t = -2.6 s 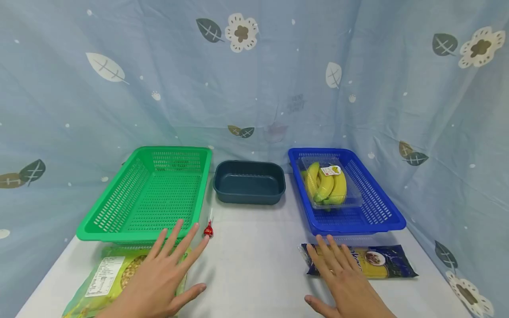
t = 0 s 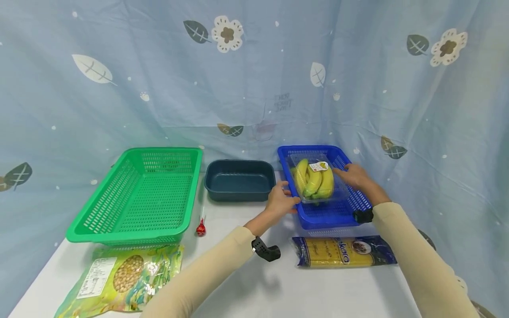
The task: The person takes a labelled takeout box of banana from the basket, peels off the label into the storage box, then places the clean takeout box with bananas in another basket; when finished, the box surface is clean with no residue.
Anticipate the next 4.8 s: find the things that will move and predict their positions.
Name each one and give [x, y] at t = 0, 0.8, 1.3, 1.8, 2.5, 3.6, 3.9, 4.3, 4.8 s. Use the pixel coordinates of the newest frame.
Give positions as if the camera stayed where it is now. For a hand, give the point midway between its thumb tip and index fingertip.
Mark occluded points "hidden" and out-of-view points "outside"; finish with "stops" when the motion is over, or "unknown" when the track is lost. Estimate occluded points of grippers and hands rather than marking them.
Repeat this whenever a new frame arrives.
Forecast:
clear plastic box of bananas: [316, 179] [315, 179] [314, 179] [315, 177] [323, 162] [296, 177] [286, 185] [276, 189] [261, 177]
white banana sticker label: [318, 166] [319, 166] [319, 166] [320, 165] [331, 146] [297, 155] [285, 162] [274, 164] [256, 156]
left hand: [294, 191] [294, 191] [294, 191] [294, 191] [293, 191] [251, 141] [247, 146] [250, 164] [231, 160]
right hand: [340, 168] [335, 172] [332, 171] [334, 168] [345, 147] [312, 150] [299, 155] [289, 156] [290, 153]

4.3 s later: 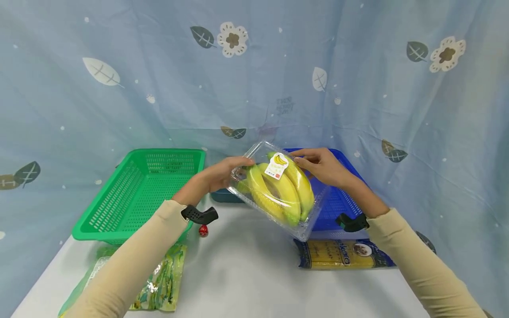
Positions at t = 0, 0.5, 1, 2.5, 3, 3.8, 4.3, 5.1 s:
clear plastic box of bananas: [279, 190] [264, 179] [252, 167] [251, 218] [249, 235] [243, 244] stops
white banana sticker label: [277, 166] [260, 158] [245, 151] [244, 203] [241, 222] [235, 230] stops
left hand: [253, 165] [235, 161] [219, 158] [218, 215] [213, 228] [206, 237] stops
right hand: [291, 158] [293, 155] [294, 163] [288, 213] [283, 230] [275, 238] [278, 228] [235, 220]

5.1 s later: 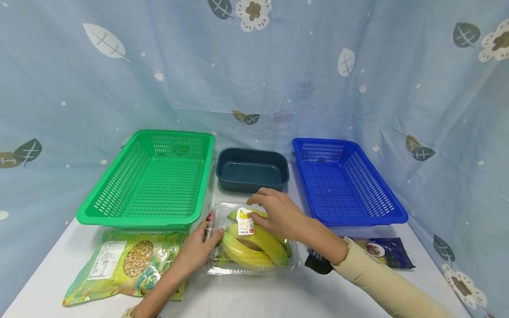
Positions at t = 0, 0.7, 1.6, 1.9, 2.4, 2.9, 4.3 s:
white banana sticker label: [245, 222] [244, 223] [245, 225] [246, 226] [248, 226] [247, 226] [266, 187]
left hand: [215, 227] [214, 227] [215, 227] [214, 227] [215, 227] [215, 227] [208, 216]
right hand: [246, 213] [234, 214] [241, 215] [245, 219] [249, 221] [247, 223] [271, 184]

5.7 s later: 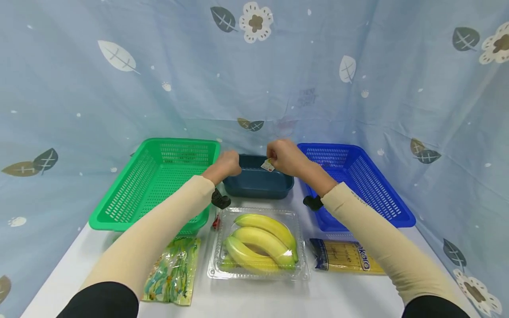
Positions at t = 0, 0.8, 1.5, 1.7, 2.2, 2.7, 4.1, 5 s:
white banana sticker label: [268, 165] [264, 164] [264, 173] [266, 173] stops
left hand: [236, 170] [234, 169] [235, 169] [234, 169] [234, 170] [238, 167] [232, 172] [222, 215]
right hand: [269, 159] [264, 160] [261, 169] [263, 168] [265, 166] [266, 159] [286, 168] [298, 211]

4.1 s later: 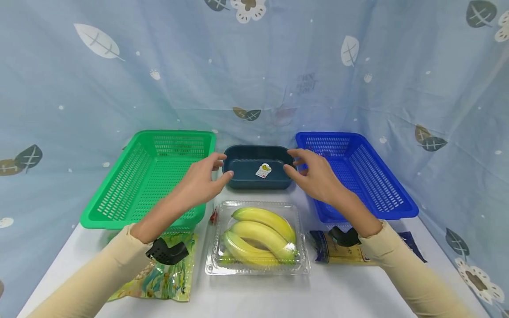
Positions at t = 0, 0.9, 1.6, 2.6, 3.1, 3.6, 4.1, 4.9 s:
clear plastic box of bananas: [258, 238] [258, 238] [258, 238] [259, 238] [263, 239] [266, 235] [258, 225] [219, 195]
left hand: [227, 165] [218, 211] [216, 229] [219, 229] [221, 229] [221, 224] [212, 210] [163, 183]
right hand: [285, 160] [298, 205] [297, 223] [294, 222] [301, 223] [308, 220] [305, 212] [267, 180]

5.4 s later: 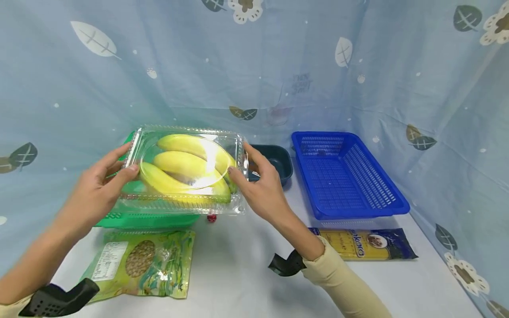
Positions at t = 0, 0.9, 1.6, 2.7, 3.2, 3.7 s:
clear plastic box of bananas: [187, 170] [157, 143] [160, 155] [162, 160] [162, 170] [165, 171]
left hand: [128, 155] [104, 122] [118, 136] [121, 151] [127, 161] [134, 160]
right hand: [234, 154] [194, 129] [193, 141] [190, 150] [186, 165] [194, 148]

